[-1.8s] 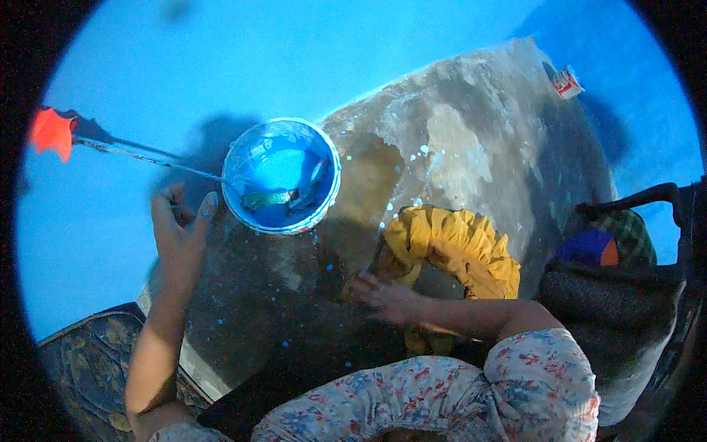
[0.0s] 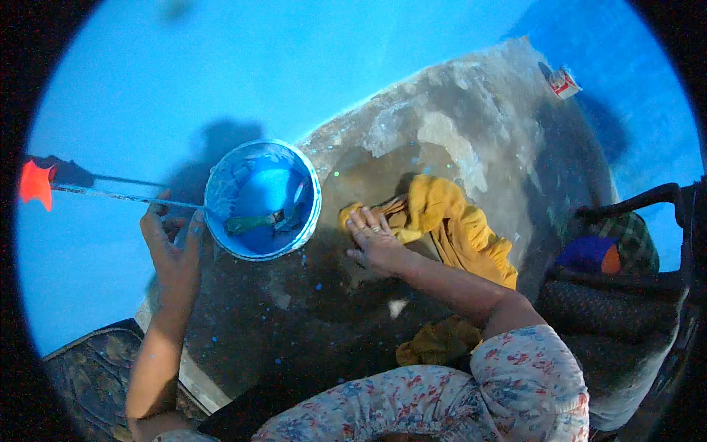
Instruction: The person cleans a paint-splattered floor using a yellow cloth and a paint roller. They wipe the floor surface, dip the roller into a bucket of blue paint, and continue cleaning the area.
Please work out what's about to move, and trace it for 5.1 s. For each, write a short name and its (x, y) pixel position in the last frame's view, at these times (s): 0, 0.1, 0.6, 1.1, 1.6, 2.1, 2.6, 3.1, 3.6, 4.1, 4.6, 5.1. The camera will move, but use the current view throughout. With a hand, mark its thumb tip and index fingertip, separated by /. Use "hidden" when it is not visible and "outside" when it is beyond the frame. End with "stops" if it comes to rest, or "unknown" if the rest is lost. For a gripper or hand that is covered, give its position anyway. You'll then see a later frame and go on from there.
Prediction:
yellow cloth: (458, 230) (457, 226) (481, 295) (495, 319) (478, 304) (484, 313) (484, 313) (484, 313) (484, 313) (484, 313) (496, 316) (489, 307)
bucket of blue paint: (262, 200) (262, 200) (262, 200) (262, 200) (262, 200) (262, 200) (303, 199) (417, 164) (421, 154) (411, 144) stops
paint roller with orange handle: (138, 199) (140, 195) (144, 190) (151, 176) (142, 182) (134, 181) (173, 149) (386, 69) (458, 69) (520, 164) (519, 210) (510, 194)
left hand: (193, 219)/(165, 195) (197, 212)/(168, 189) (202, 210)/(180, 179) (210, 199)/(193, 170) (208, 205)/(185, 178) (212, 215)/(190, 186) (264, 202)/(235, 173) (416, 120)/(393, 109) (463, 92)/(438, 83) (489, 171)/(480, 136) (473, 204)/(474, 166) (211, 308)/(208, 269)
right hand: (363, 224)/(367, 199) (357, 238)/(355, 216) (419, 304)/(425, 264) (479, 251)/(496, 233) (390, 289)/(397, 257) (333, 203)/(341, 209) (344, 197)/(340, 203) (453, 170)/(444, 174) (454, 156)/(440, 159) (445, 184)/(439, 179) (463, 229)/(477, 202) (430, 283)/(441, 254)

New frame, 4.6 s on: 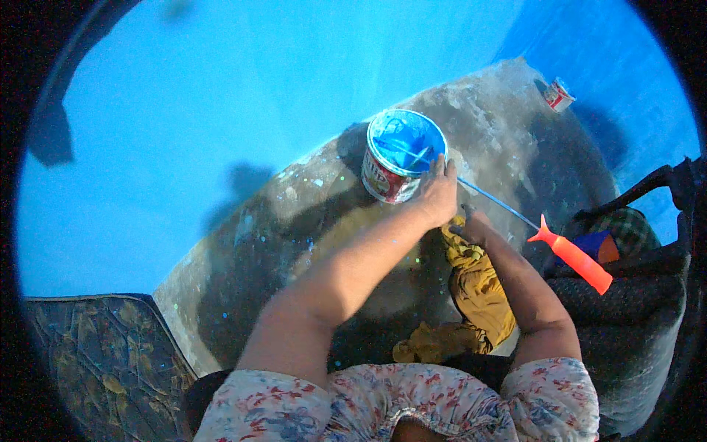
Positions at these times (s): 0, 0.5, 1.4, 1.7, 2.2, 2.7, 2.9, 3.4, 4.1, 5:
yellow cloth: (478, 293) (474, 289) (373, 260) (347, 219) (339, 207) (328, 223) (318, 196) (308, 234) (315, 220) (312, 219)
paint roller with orange handle: (492, 199) (479, 184) stops
left hand: (448, 195)/(447, 164) (228, 265)/(232, 232) (209, 320)/(207, 307) (209, 308)/(208, 298) (209, 313)/(209, 304) (210, 307)/(211, 300) (209, 314)/(209, 307) (207, 305)/(208, 299) (214, 299)/(216, 296) (218, 305)/(219, 301)
right hand: (452, 229)/(464, 205) (424, 280)/(434, 254) (321, 278)/(309, 262) (330, 210)/(329, 191) (332, 179)/(345, 163) (287, 217)/(281, 199) (320, 174)/(329, 158) (259, 235)/(254, 216) (283, 220)/(280, 205) (269, 224)/(272, 204)

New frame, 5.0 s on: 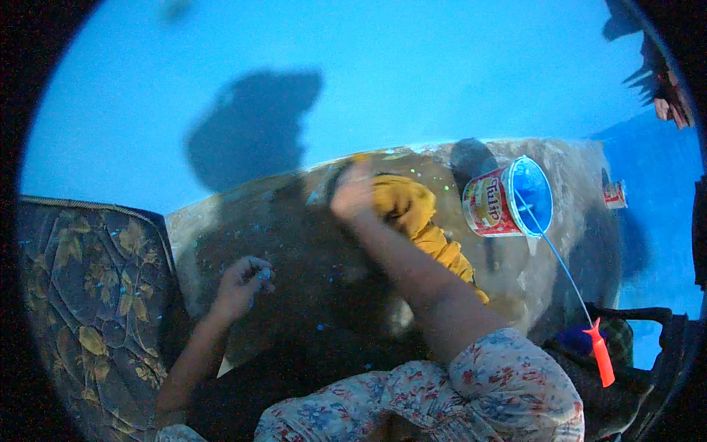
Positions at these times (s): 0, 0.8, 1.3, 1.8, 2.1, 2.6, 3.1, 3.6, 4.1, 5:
yellow cloth: (420, 221) (431, 218) (451, 210) (461, 225) (419, 232) (482, 266) (456, 300) (447, 300) (420, 292) (414, 276)
left hand: (266, 273)/(268, 267) (270, 285)/(268, 281) (278, 284)/(276, 280) (261, 282)/(261, 280) (255, 268)/(255, 266) (250, 266)/(251, 264) (249, 271)/(251, 267) (230, 275)/(228, 269) (224, 287)/(219, 281) (242, 299)/(239, 284)
right hand: (342, 189)/(353, 169) (380, 207)/(379, 187) (385, 167)/(395, 154) (427, 177)/(445, 167) (317, 256)/(315, 235) (449, 293)/(451, 281) (337, 336)/(320, 318) (367, 364)/(344, 350) (298, 337)/(276, 323) (263, 274)/(252, 249)

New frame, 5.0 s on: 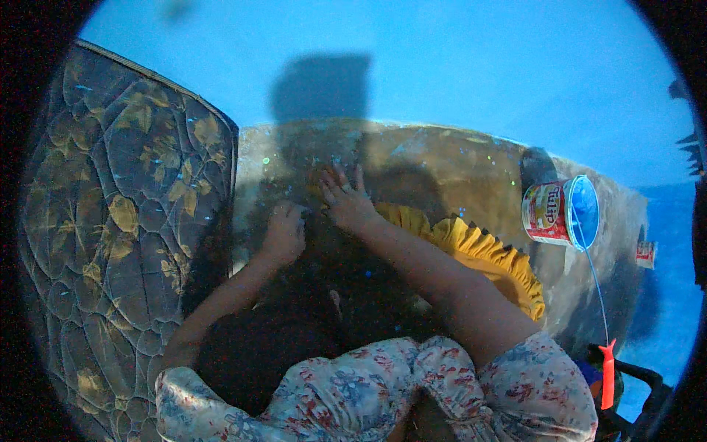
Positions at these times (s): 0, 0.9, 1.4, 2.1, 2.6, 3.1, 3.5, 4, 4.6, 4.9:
yellow cloth: (470, 249) (493, 272) (478, 272) (428, 241) stops
left hand: (299, 226)/(302, 211) (331, 244)/(334, 223) (380, 271)/(391, 246) (208, 216)/(191, 190) (203, 226)/(188, 200) (177, 131)/(161, 113) (214, 146)/(206, 124) (182, 143)/(185, 102) (228, 229)/(231, 199) (144, 179)/(127, 147)
right hand: (326, 209)/(322, 183) (417, 238)/(432, 211) (386, 246)/(380, 226) (455, 246)/(452, 236) (447, 249)/(445, 241) (449, 246)/(449, 241) (456, 251)/(456, 247) (456, 251)/(456, 246) (458, 250)/(458, 243) (449, 243)/(449, 238)

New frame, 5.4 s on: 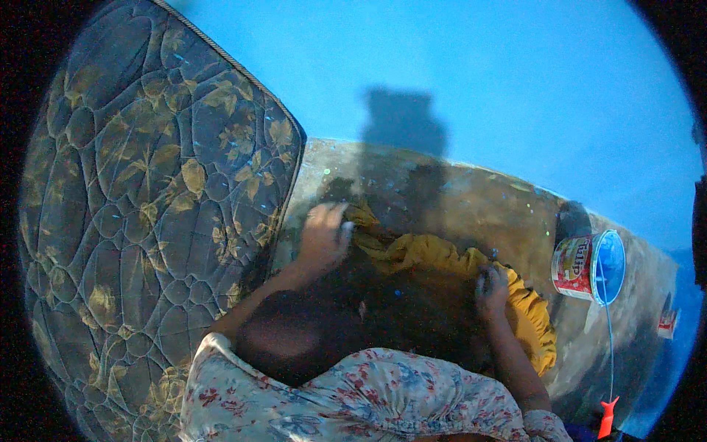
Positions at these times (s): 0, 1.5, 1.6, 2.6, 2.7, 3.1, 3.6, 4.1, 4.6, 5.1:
yellow cloth: (447, 265) (415, 248) (413, 248) (429, 265) (426, 248) (446, 285) (474, 326) (488, 299) (481, 324) (508, 308)
left hand: (351, 227)/(346, 205) (343, 199)/(335, 170) (346, 206)/(341, 176) (379, 202)/(375, 173) (363, 180)/(352, 157) (433, 248)/(445, 222) (402, 319)/(420, 278) (388, 280)/(389, 232) (390, 264)/(395, 229) (390, 262)/(396, 232)
right hand: (481, 279)/(485, 271) (481, 286)/(482, 277) (479, 287)/(481, 278) (480, 284)/(483, 275) (480, 285)/(482, 276) (475, 290)/(487, 275) (418, 331)/(428, 297) (477, 284)/(487, 263) (402, 321)/(406, 294) (459, 299)/(478, 277)

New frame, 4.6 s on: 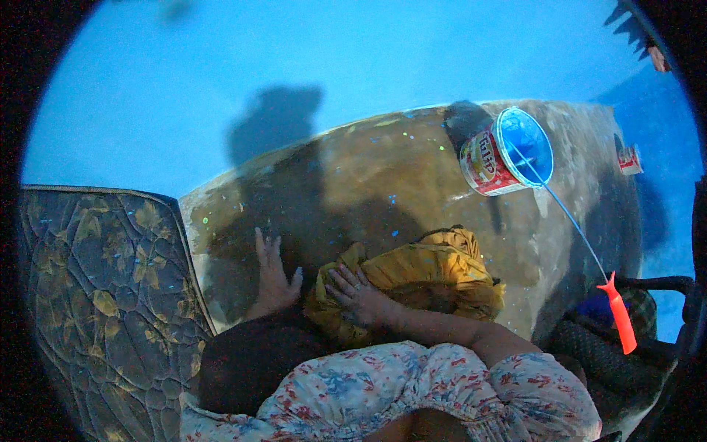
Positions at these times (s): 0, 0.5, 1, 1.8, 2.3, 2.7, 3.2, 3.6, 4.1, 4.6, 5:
yellow cloth: (414, 276) (437, 243) (413, 213) (440, 227) (490, 254) (429, 296) (465, 272) (474, 267) (471, 263) stops
left hand: (295, 270)/(276, 239) (294, 268)/(279, 240) (308, 280)/(297, 249) unknown
right hand: (346, 310)/(332, 285) (388, 260)/(394, 228) (397, 179)/(410, 155) (416, 221)/(425, 196) (497, 233)/(512, 219) (345, 315)/(331, 291) (467, 252)/(476, 237) (422, 250)/(435, 233) (398, 235)/(416, 223) stops

